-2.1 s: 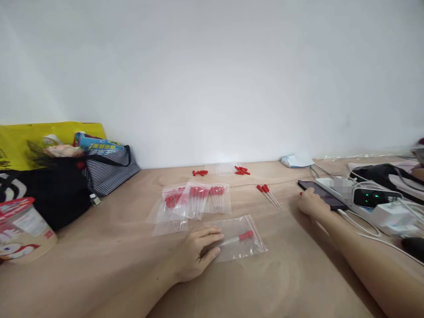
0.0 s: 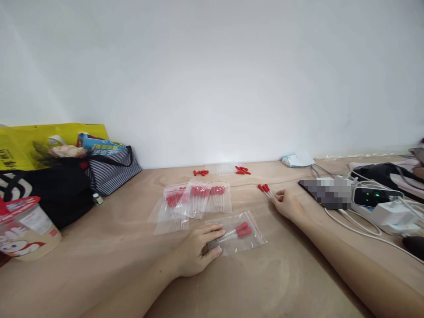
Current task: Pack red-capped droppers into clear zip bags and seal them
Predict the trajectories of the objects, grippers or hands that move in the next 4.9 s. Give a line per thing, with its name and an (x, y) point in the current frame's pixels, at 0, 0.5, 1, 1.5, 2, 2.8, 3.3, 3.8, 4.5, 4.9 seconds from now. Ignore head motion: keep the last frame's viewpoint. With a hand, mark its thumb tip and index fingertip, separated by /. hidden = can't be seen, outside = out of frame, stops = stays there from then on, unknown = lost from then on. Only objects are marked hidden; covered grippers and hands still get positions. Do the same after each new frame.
red-capped dropper: (266, 193) (266, 193) (263, 191) (252, 210) (249, 196) (253, 215) (235, 228) hidden hidden hidden
red-capped dropper: (272, 193) (272, 194) (275, 196) (287, 199) (308, 209) (308, 209) (308, 209) (293, 203) (283, 199) (268, 207)
right hand: (271, 199)/(277, 196) (272, 199)/(273, 202) (269, 202)/(266, 204) (252, 203)/(257, 199) (247, 197)/(243, 199) (263, 204)/(267, 204) (247, 222)/(247, 228) (292, 200)/(291, 197) (282, 189)/(287, 177) (271, 199)/(276, 194)

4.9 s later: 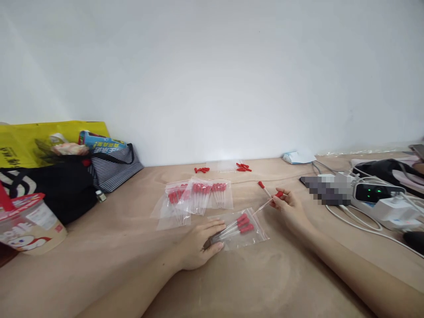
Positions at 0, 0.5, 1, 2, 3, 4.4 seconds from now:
red-capped dropper: (269, 202) (267, 207) (263, 211) (242, 224) hidden hidden
red-capped dropper: (267, 192) (267, 192) (267, 192) (267, 192) (265, 190) (256, 220)
right hand: (272, 195)/(277, 190) (268, 200)/(273, 194) (265, 205)/(270, 200) (249, 222)/(250, 228) (264, 184)/(264, 176) (262, 216)/(266, 215)

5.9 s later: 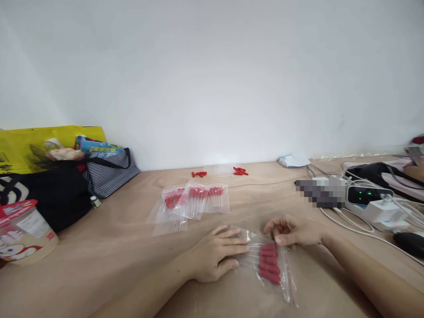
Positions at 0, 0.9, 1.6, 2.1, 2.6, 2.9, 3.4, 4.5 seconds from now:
clear zip bag of droppers: (262, 261) (243, 201) (244, 199) (243, 198) stops
left hand: (238, 262)/(253, 250) (235, 216)/(238, 208) (234, 210)/(233, 212) (231, 208)/(234, 208) (233, 208)/(235, 208) (234, 208)/(233, 210) (245, 209)/(245, 208) (245, 210)/(244, 210)
right hand: (276, 246)/(266, 235) (251, 203)/(255, 196) (257, 209)/(254, 209) (258, 207)/(255, 210) (257, 208)/(253, 208) (257, 207)/(252, 207) (255, 207)/(253, 208) (251, 209)/(248, 210)

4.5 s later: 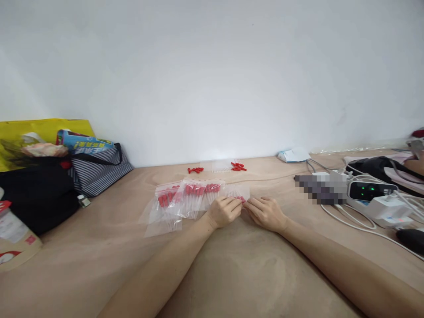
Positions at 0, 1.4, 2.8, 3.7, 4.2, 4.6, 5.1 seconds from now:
clear zip bag of droppers: (237, 194) (251, 188) (259, 188) stops
clear zip bag of droppers: (213, 193) (214, 192) (233, 206) (230, 199) stops
left hand: (243, 209)/(242, 208) (224, 201)/(225, 195) (221, 215)/(231, 211) (227, 209)/(228, 211) (228, 210)/(228, 210) (220, 212)/(227, 209) (216, 212)/(223, 209)
right hand: (248, 208)/(246, 208) (267, 193)/(266, 196) (256, 210)/(246, 202) (238, 208)/(240, 211) (236, 210)/(240, 212) (239, 210)/(240, 211) (245, 210)/(241, 208)

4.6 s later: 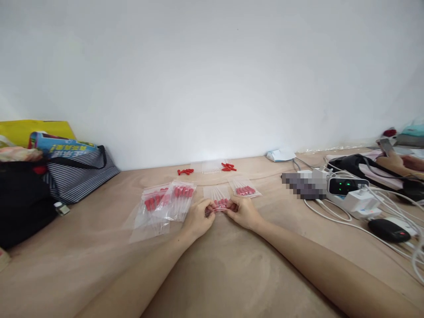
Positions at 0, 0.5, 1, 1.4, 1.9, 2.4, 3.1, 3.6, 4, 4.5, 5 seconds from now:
clear zip bag of droppers: (218, 199) (216, 199) (217, 198) (217, 198) (217, 199) (216, 198) (216, 198) (218, 197) (218, 199) (232, 186) (243, 187)
left hand: (209, 214)/(216, 211) (205, 214)/(212, 211) (204, 212)/(206, 217) (206, 211)/(211, 212) (212, 211)/(215, 211) (221, 209)/(224, 211) (220, 211)/(222, 210) (212, 208)/(215, 207) (210, 211)/(205, 215) (193, 203)/(186, 192) (182, 204)/(184, 201)
right hand: (228, 211)/(229, 212) (233, 210)/(229, 209) (233, 206)/(236, 212) (233, 207)/(235, 212) (231, 208)/(233, 212) (228, 209)/(230, 211) (230, 208)/(228, 211) (232, 207)/(229, 209) (235, 206)/(230, 210) (248, 195)/(245, 196) (257, 198)/(255, 197)

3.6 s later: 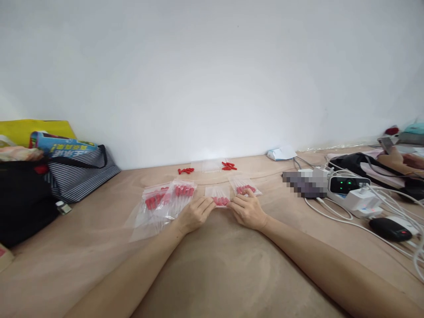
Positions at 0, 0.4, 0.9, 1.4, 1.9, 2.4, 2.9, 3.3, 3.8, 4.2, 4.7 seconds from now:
clear zip bag of droppers: (218, 196) (219, 198) (233, 185) (243, 186) stops
clear zip bag of droppers: (181, 200) (181, 200) (181, 198) (181, 194) (195, 193) (214, 203) (213, 200) (213, 199) (215, 196) stops
left hand: (213, 207)/(215, 206) (210, 210)/(205, 214) (193, 202)/(186, 191) (182, 203)/(185, 200) (194, 201)/(193, 203) (202, 204)/(207, 203) (216, 218)/(218, 213) (200, 216)/(209, 208) (204, 207)/(209, 207) stops
right hand: (232, 205)/(230, 208) (235, 205)/(230, 209) (249, 194)/(246, 194) (257, 196)/(256, 196) (246, 199)/(246, 199) (234, 216)/(227, 206) (230, 210)/(227, 207) (230, 212)/(227, 208) (230, 210)/(228, 209) (229, 208)/(228, 206) (230, 202)/(229, 206)

